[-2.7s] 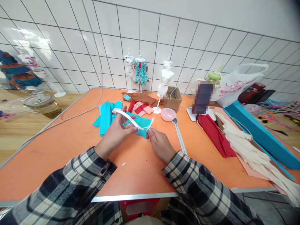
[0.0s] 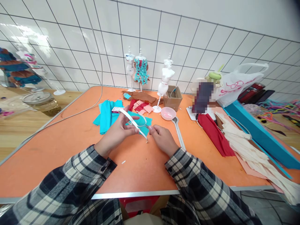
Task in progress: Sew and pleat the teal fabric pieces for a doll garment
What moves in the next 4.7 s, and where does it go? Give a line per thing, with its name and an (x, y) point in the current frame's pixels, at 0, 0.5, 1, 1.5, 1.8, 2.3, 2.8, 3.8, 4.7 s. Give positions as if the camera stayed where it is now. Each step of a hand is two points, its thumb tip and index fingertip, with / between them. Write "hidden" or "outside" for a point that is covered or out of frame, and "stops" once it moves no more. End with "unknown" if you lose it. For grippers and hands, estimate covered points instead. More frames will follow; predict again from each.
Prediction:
black thread snips: (148, 127) (153, 130) (147, 127) (144, 132) (144, 134) (144, 134) (149, 128) (153, 133) (154, 127)
left hand: (141, 129)/(132, 106) (141, 129)/(134, 106) (140, 128)/(130, 103) (142, 132)/(133, 105) (145, 133)/(134, 105) (146, 133)/(134, 104) (143, 129)/(129, 101) (144, 130)/(139, 109) (140, 127)/(130, 105)
right hand: (149, 127)/(151, 136) (146, 134)/(144, 131) (150, 129)/(147, 132) (146, 132)/(146, 141) (145, 133)/(144, 140) (144, 133)/(144, 140) (150, 127)/(151, 136) (145, 135)/(146, 138) (149, 129)/(151, 126)

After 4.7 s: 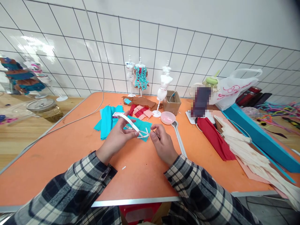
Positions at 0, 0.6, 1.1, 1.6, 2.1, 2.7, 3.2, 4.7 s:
black thread snips: (154, 131) (144, 137) (148, 139) (148, 138) (149, 131) (164, 130) (159, 134) (146, 140)
left hand: (140, 132)/(131, 110) (142, 134)/(133, 113) (143, 136)/(134, 111) (144, 136)/(133, 110) (141, 135)/(130, 108) (131, 128)/(128, 107) (133, 131)/(133, 109) (145, 139)/(136, 112)
right hand: (149, 133)/(151, 131) (146, 137)/(146, 142) (143, 139)/(147, 142) (144, 139)/(148, 142) (150, 133)/(153, 135) (158, 129)/(155, 124) (152, 140)/(152, 142) (146, 139)/(146, 147)

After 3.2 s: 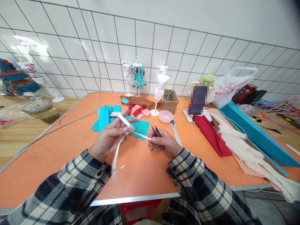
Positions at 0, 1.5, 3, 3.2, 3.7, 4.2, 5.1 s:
white tape strip: (131, 128) (139, 132) (140, 138) (138, 135) (141, 134) (140, 134) (137, 130)
black thread snips: (157, 133) (144, 139) (153, 141) (152, 139) (153, 137) (151, 139) (144, 138)
left hand: (130, 130)/(130, 109) (143, 138)/(133, 111) (146, 143)/(137, 113) (142, 136)/(138, 114) (145, 137)/(137, 114) (144, 140)/(139, 115) (140, 132)/(128, 109)
right hand: (150, 138)/(149, 141) (143, 138)/(145, 145) (144, 143)/(145, 144) (143, 142)/(145, 146) (144, 139)/(144, 140) (146, 139)/(144, 138) (147, 136)/(145, 146)

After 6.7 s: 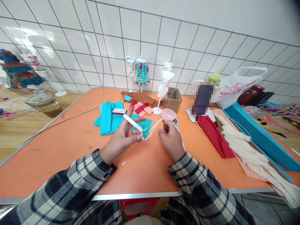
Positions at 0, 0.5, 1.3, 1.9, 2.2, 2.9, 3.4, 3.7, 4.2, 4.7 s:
white tape strip: (141, 131) (136, 127) (133, 121) (143, 134) (144, 135) (142, 136) (144, 138) (144, 137) (141, 132) (141, 132)
black thread snips: (166, 126) (171, 122) (168, 126) (156, 137) (155, 134) (155, 136) (156, 136) (155, 136) (146, 135) (146, 137)
left hand: (144, 136)/(134, 106) (134, 133)/(132, 105) (127, 126)/(129, 103) (147, 139)/(141, 112) (144, 131)/(141, 112) (147, 138)/(139, 111) (147, 138)/(137, 110) (147, 140)/(139, 111) (142, 131)/(127, 105) (143, 133)/(129, 105)
right hand: (160, 129)/(164, 130) (166, 125)/(163, 123) (159, 130)/(158, 130) (147, 138)/(146, 137) (146, 141)/(147, 134) (144, 142)/(149, 139) (147, 140)/(149, 138) (148, 138)/(149, 138) (148, 136)/(148, 145) (147, 138)/(148, 145)

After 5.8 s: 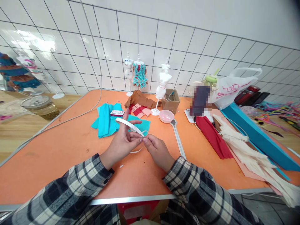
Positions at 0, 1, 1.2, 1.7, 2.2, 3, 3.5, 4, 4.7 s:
white tape strip: (140, 133) (139, 134) (142, 137) (142, 137) (144, 137) (143, 135) (143, 136) (142, 136) (139, 133)
black thread snips: (144, 138) (164, 130) (161, 132) (156, 137) (156, 137) (156, 138) (154, 138) (155, 140) (145, 137)
left hand: (145, 138)/(128, 109) (143, 139)/(129, 107) (146, 146)/(133, 110) (145, 140)/(137, 113) (146, 137)/(136, 113) (145, 140)/(137, 115) (146, 140)/(135, 114) (146, 140)/(136, 113) (142, 133)/(129, 110)
right hand: (144, 139)/(145, 147) (159, 132)/(161, 135) (157, 132)/(152, 135) (146, 142)/(147, 144) (147, 141)/(148, 143) (148, 139)/(148, 140) (147, 141)/(147, 143) (146, 141)/(147, 143) (148, 138)/(148, 147)

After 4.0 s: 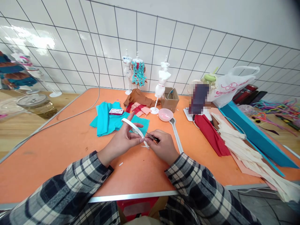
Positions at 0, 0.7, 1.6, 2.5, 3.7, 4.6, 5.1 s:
white tape strip: (141, 134) (138, 131) (138, 131) (139, 131) (128, 123) (140, 135) (142, 139)
black thread snips: (154, 138) (144, 135) (144, 136) (144, 136) (163, 128) (168, 130) (156, 131)
left hand: (145, 138)/(134, 112) (141, 131)/(127, 109) (142, 135)/(126, 108) (144, 137)/(128, 109) (128, 129)/(116, 101) (141, 139)/(137, 112) (143, 144)/(139, 116)
right hand: (145, 139)/(146, 141) (147, 136)/(147, 145) (146, 137)/(146, 144) (144, 137)/(146, 145) (158, 128)/(155, 126) (164, 135)/(161, 130) (155, 135)/(152, 136)

